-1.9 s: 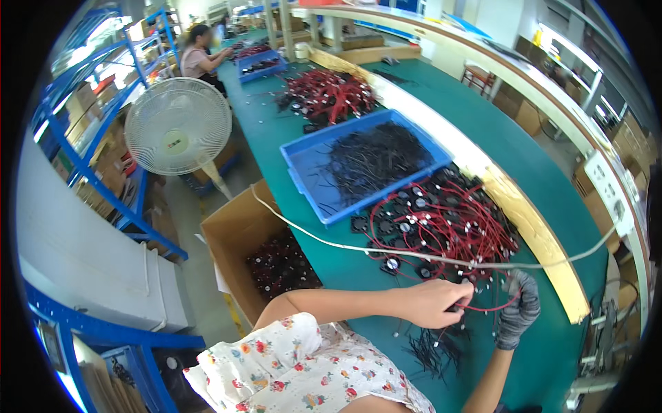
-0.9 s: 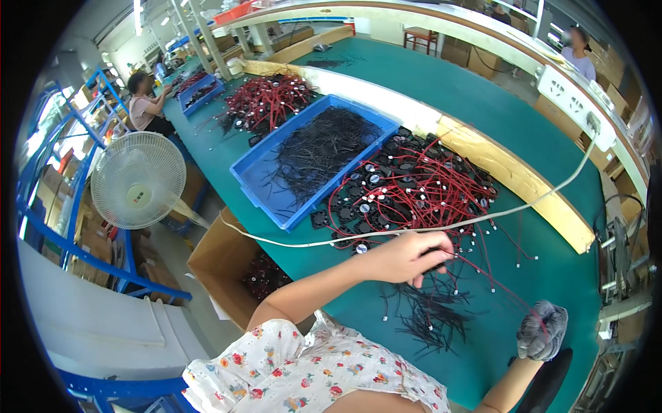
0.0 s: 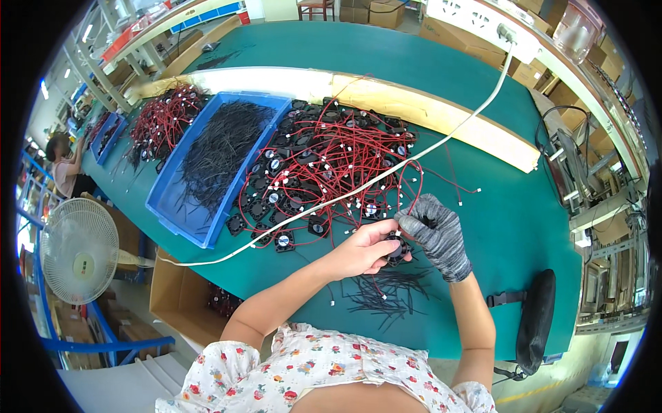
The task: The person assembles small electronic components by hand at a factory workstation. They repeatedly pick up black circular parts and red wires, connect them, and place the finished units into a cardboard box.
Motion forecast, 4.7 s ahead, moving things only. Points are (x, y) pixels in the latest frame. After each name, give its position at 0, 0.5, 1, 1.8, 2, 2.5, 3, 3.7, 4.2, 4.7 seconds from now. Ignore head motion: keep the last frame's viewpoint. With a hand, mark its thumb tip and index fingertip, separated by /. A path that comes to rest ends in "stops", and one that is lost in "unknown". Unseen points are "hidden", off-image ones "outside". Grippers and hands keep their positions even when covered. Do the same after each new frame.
small black fan with red wire: (397, 249) (390, 257) (406, 269) (401, 270) (402, 270) (400, 265) (392, 268) (389, 261) (390, 260) (377, 257)
left hand: (398, 243)/(411, 236) (398, 236)/(405, 249) (416, 250)/(415, 263) (416, 251)/(421, 262) (415, 254)/(420, 264) (412, 249)/(419, 258) (408, 256)/(410, 266) (403, 249)/(406, 261) (404, 249)/(407, 260) (389, 232)/(392, 254)
right hand: (404, 222)/(408, 222) (400, 224)/(391, 221) (455, 194)/(443, 187) (453, 196)/(444, 183) (451, 198)/(437, 192) (425, 225)/(421, 206) (417, 233)/(408, 223) (423, 216)/(403, 229) (430, 212)/(420, 219) (408, 224)/(411, 232)

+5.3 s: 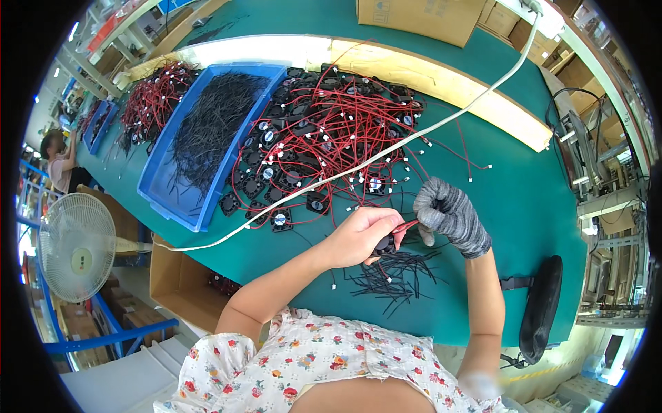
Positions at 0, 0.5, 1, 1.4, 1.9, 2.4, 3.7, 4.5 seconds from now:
small black fan with red wire: (384, 244) (385, 240) (387, 236) (388, 239) (379, 225) (376, 221) (387, 243) (389, 247)
left hand: (398, 218)/(398, 245) (408, 238)/(403, 242) (401, 223)/(398, 238) (402, 224)/(401, 236) (389, 200)/(391, 217) (382, 191)/(391, 209) (403, 220)/(405, 232) (394, 220)/(397, 237)
right hand: (422, 211)/(426, 214) (422, 216)/(419, 210) (422, 210)/(419, 206) (410, 200)/(408, 213) (418, 218)/(424, 223) (405, 258)/(408, 246) (433, 216)/(430, 201) (412, 218)/(403, 212)

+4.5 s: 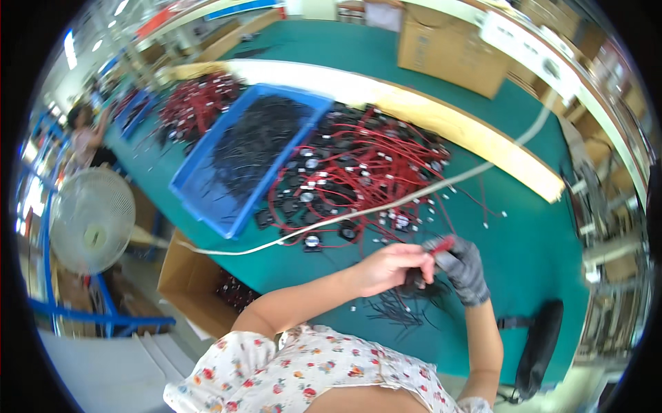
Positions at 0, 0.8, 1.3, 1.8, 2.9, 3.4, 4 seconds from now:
small black fan with red wire: (415, 278) (419, 279) (409, 272) (411, 266) (403, 256) stops
left hand: (424, 255)/(424, 270) (427, 254)/(434, 269) (424, 248)/(425, 265) (426, 248)/(426, 263) (423, 249)/(425, 245) (422, 247)/(428, 238) (420, 246)/(427, 238)
right hand: (439, 255)/(431, 249) (438, 252)/(437, 256) (436, 252)/(432, 256) (435, 251)/(433, 250) (436, 253)/(431, 255) (435, 251)/(426, 254) (427, 252)/(418, 254)

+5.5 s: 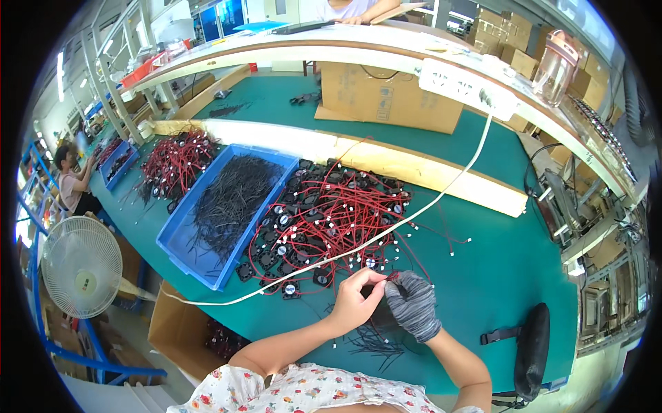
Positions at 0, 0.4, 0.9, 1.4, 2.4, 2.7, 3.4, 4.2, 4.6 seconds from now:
small black fan with red wire: (368, 292) (372, 294) (374, 295) (370, 293) (372, 294) (375, 294) (393, 299) hidden hidden
left hand: (384, 285)/(385, 281) (382, 284)/(385, 281) (384, 288)/(387, 288) (384, 287)/(387, 282) (384, 285)/(384, 282) (390, 290)/(392, 287) (402, 291)/(402, 284) (379, 279)/(384, 271) (378, 290)/(387, 276)
right hand: (391, 285)/(393, 284) (387, 289)/(393, 288) (390, 299)/(392, 295) (404, 290)/(390, 298) (399, 283)/(391, 294) (395, 287)/(395, 279) (409, 280)/(413, 280) (399, 279)/(395, 283) (385, 296)/(392, 285)

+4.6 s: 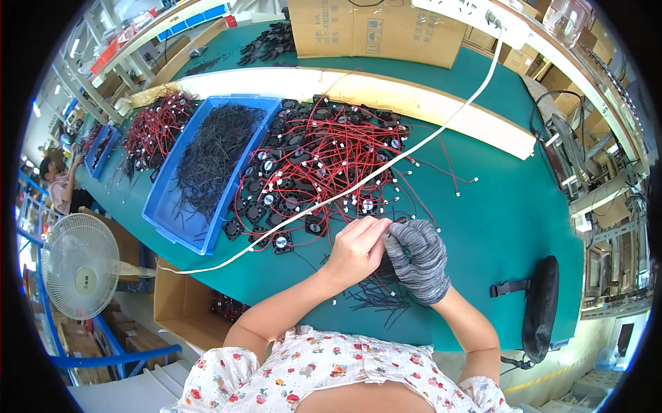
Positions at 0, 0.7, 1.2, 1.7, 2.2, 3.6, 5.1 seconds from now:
small black fan with red wire: hidden (371, 246) hidden hidden hidden (372, 237) (362, 277)
black twist tie: hidden hidden hidden hidden hidden (396, 222) (398, 252)
left hand: (378, 237)/(387, 221) (385, 233)/(388, 223) (378, 229)/(389, 223) (380, 236)/(392, 231) (385, 240)/(394, 230) (389, 237)/(393, 236) (389, 258)/(397, 277)
right hand: (386, 244)/(393, 232) (394, 235)/(393, 244) (402, 229)/(388, 248) (404, 239)/(384, 255) (402, 248)/(381, 241) (418, 229)/(414, 236) (418, 252)/(410, 249)

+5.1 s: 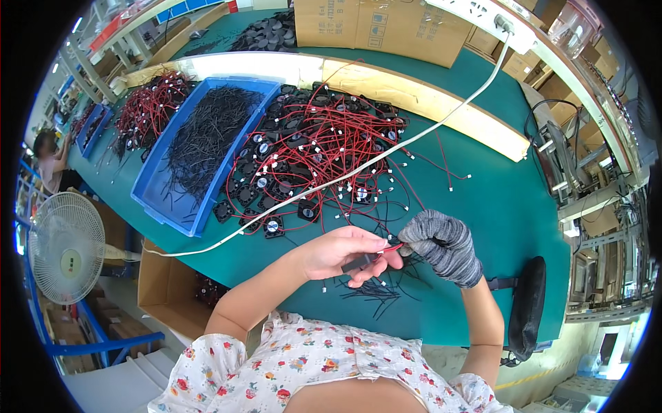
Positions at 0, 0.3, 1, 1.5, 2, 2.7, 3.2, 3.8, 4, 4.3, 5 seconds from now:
small black fan with red wire: (308, 210) (308, 210) (308, 210) (308, 210) (308, 210) (289, 236) (205, 179) (279, 156) (308, 180) (300, 159) (385, 228)
left hand: (385, 246)/(392, 266) (367, 249)/(372, 265) (227, 285)/(219, 283) (421, 281)/(424, 269) (311, 228)/(310, 217) (296, 235)/(297, 226) (223, 159)/(226, 155) (331, 180)/(325, 111) (332, 182)/(337, 120) (316, 154)/(326, 136) (386, 214)/(398, 204)
right hand: (413, 242)/(406, 238) (407, 249)/(396, 242) (453, 194)/(391, 178) (450, 194)/(429, 179) (388, 209)/(384, 206) (327, 233)/(310, 203) (314, 203)/(309, 174) (332, 167)/(332, 155) (349, 180)/(344, 172) (443, 297)/(427, 282) (411, 179)/(427, 137)

